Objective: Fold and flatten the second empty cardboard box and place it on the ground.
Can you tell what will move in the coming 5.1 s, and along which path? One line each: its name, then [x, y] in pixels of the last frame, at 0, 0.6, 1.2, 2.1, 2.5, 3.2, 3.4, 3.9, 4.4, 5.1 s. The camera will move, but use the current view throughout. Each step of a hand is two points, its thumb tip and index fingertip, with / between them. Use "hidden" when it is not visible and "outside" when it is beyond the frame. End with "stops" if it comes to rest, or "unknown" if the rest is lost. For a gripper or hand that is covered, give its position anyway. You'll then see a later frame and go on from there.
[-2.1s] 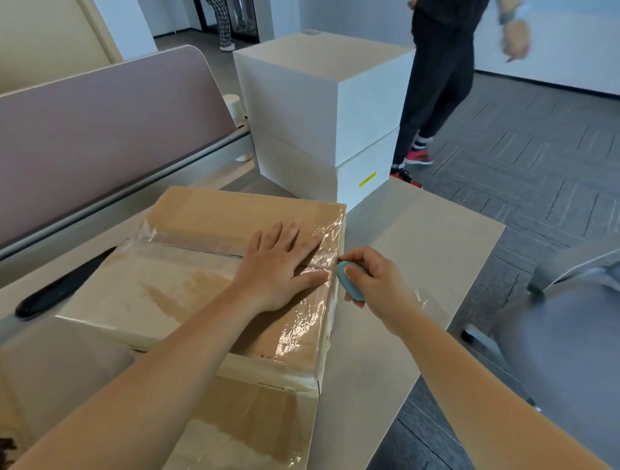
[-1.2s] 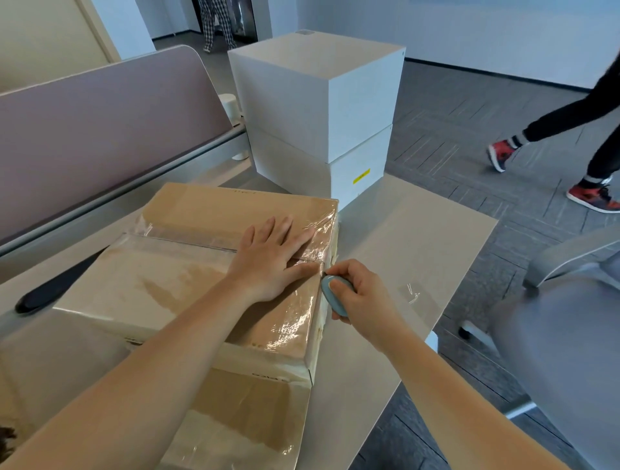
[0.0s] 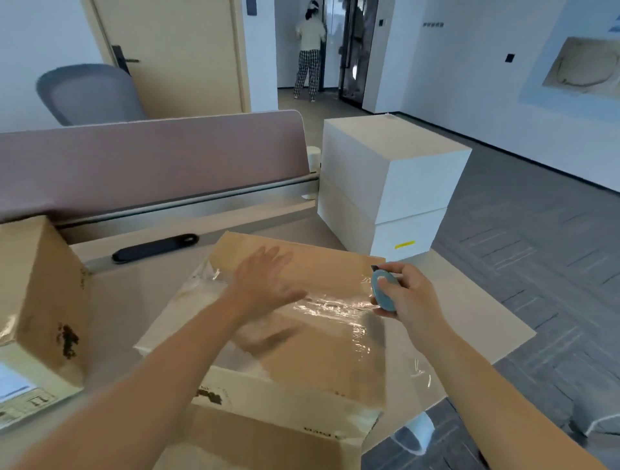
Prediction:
brown cardboard box: [281, 329] [282, 327] [275, 327] [273, 328] [264, 327] [277, 329] [271, 323] [276, 319] [268, 315] [273, 315]
light blue box cutter: [384, 289] [245, 264] [213, 271] [204, 272] [227, 278] [263, 276] [273, 278] [326, 288] [323, 288] [389, 304]
left hand: [322, 284]/[293, 246] [207, 296]/[215, 247] [203, 300]/[223, 252] [201, 300]/[222, 257] [187, 300]/[223, 255] [247, 307]/[255, 255] [241, 303]/[256, 253] [273, 301]/[277, 251] [301, 308]/[310, 258] [301, 309]/[310, 258]
right hand: [378, 279]/[374, 267] [237, 265]/[234, 253] [211, 270]/[200, 262] [206, 271]/[196, 265] [226, 275]/[220, 269] [259, 277]/[254, 265] [273, 277]/[265, 268] [328, 288]/[317, 278] [319, 291]/[316, 277] [390, 304]/[378, 296]

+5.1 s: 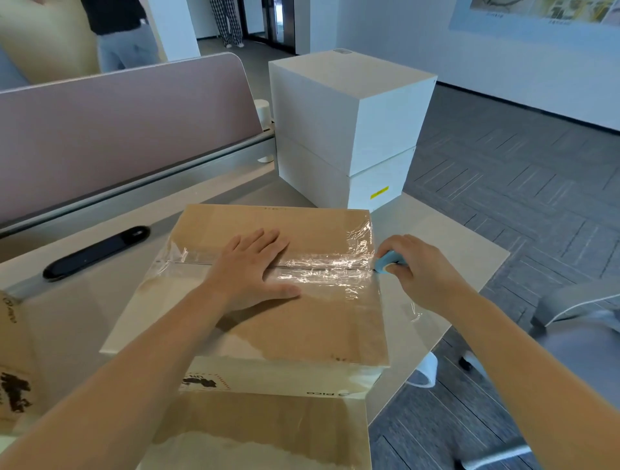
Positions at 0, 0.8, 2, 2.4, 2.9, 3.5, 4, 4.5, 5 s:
brown cardboard box: [266, 302] [266, 309] [255, 315] [234, 313] [236, 302] [214, 289] [215, 283] stops
light blue box cutter: [388, 261] [392, 240] [297, 278] [271, 279] [295, 275] [317, 240] [341, 297] [337, 291] [335, 296]
left hand: [300, 291]/[291, 228] [309, 287]/[286, 235] [253, 281]/[206, 274] [231, 313]/[185, 273] [245, 288]/[203, 267] [276, 278]/[264, 234] [301, 278]/[301, 232] [301, 288]/[311, 247] [302, 287]/[315, 249]
right hand: [390, 260]/[375, 254] [380, 239]/[384, 228] [286, 276]/[289, 265] [262, 276]/[259, 262] [286, 274]/[282, 259] [311, 231]/[314, 224] [338, 283]/[338, 276] [333, 278]/[333, 271] [333, 282]/[324, 278]

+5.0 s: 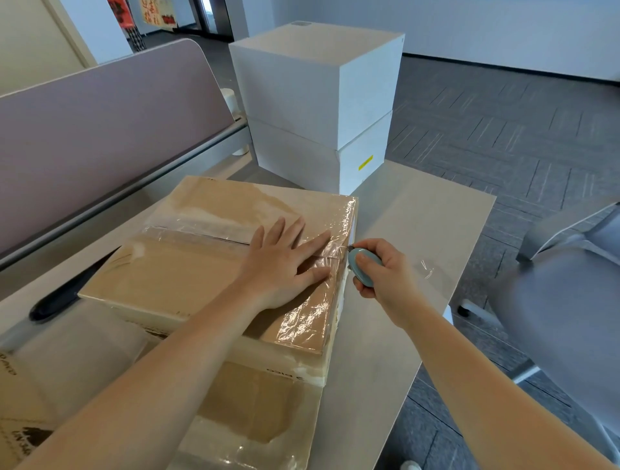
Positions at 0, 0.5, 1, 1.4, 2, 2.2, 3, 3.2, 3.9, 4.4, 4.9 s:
brown cardboard box: [234, 277] [234, 276] [204, 288] [215, 288] [250, 276] [250, 276] [259, 275] [242, 283] [242, 281] [234, 274] [220, 276]
light blue box cutter: [363, 266] [354, 293] [372, 265] [402, 205] [406, 278] [404, 290] stops
left hand: [328, 264]/[330, 225] [328, 262]/[330, 224] [295, 289]/[302, 237] [352, 240]/[333, 213] [398, 303]/[364, 273] [397, 317]/[362, 291] [325, 274]/[270, 242] [299, 300]/[225, 282] [235, 302]/[161, 280] [210, 389]/[165, 300] [203, 331]/[60, 377]
right hand: [356, 253]/[350, 250] [344, 281]/[338, 279] [362, 255]/[357, 250] [393, 199]/[398, 190] [401, 273]/[403, 266] [400, 284]/[398, 280] [325, 246]/[295, 205] [304, 268]/[269, 219] [285, 230]/[269, 208] [302, 226]/[269, 190] [284, 235]/[284, 186]

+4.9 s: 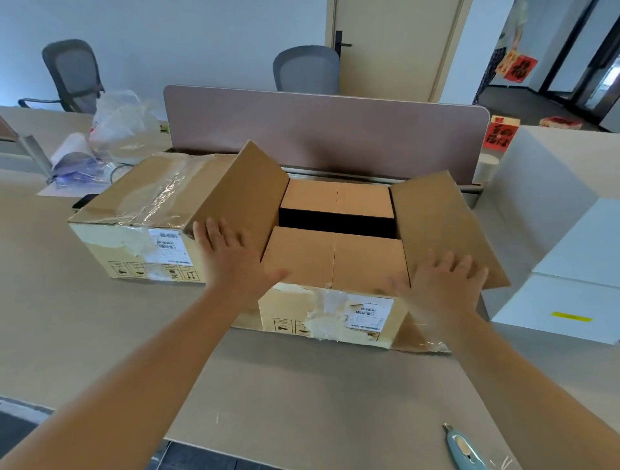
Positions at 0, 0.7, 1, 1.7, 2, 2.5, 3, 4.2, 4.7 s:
left hand: [290, 264]/[239, 220] [308, 257]/[274, 219] [321, 239]/[304, 213] [297, 258]/[285, 221] [291, 331]/[284, 326] [297, 290]/[293, 274] [320, 218]/[314, 207] [323, 186]/[311, 165] [309, 203]/[300, 177]
right hand: [388, 272]/[431, 246] [368, 255]/[406, 250] [358, 238]/[378, 220] [373, 251]/[387, 239] [360, 331]/[378, 356] [364, 282]/[370, 285] [359, 216]/[367, 214] [371, 190]/[387, 172] [369, 209]/[384, 189]

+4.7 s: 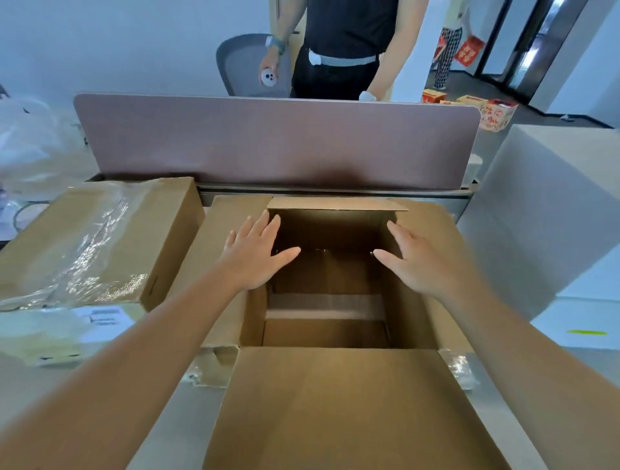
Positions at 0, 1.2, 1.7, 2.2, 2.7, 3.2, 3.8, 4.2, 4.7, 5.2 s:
brown cardboard box: [334, 305] [330, 316] [324, 312] [331, 325] [352, 397] [360, 405] [343, 336] [379, 330] [427, 359] [402, 356]
left hand: [295, 244]/[278, 209] [300, 243]/[283, 209] [300, 224]/[283, 199] [297, 289]/[277, 249] outside/[254, 429] [232, 402]/[217, 414] [259, 355]/[233, 359] [356, 300]/[259, 254] outside/[415, 320] [486, 452]/[435, 300]
right hand: [372, 246]/[384, 216] [365, 243]/[374, 210] [352, 231]/[365, 205] [363, 287]/[374, 251] outside/[397, 433] [513, 437]/[491, 409] [440, 375]/[427, 373] [483, 292]/[484, 322] [607, 293]/[594, 242] [612, 310]/outside

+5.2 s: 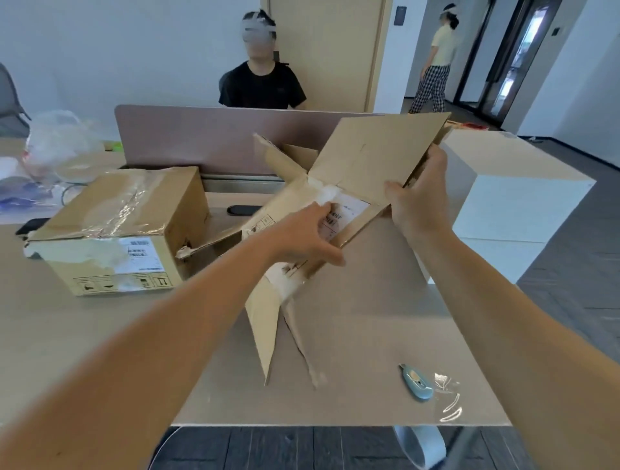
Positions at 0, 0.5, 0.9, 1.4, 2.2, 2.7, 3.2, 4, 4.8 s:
brown cardboard box: [310, 218] [323, 261] [324, 289] [287, 297] [279, 297] [277, 300] [279, 308] [279, 309] [279, 266]
left hand: [347, 258]/[334, 201] [356, 317]/[357, 256] [330, 374]/[352, 302] [275, 379]/[293, 317] [271, 284]/[262, 258] [263, 301]/[256, 273] [221, 293]/[186, 287] [211, 278]/[195, 274] [206, 230]/[196, 240]
right hand: [388, 179]/[415, 140] [405, 253]/[440, 219] [415, 304]/[462, 279] [373, 331]/[384, 312] [289, 282]/[293, 257] [287, 291]/[301, 270] [328, 283]/[359, 277] [336, 284]/[364, 280] [350, 244]/[358, 246]

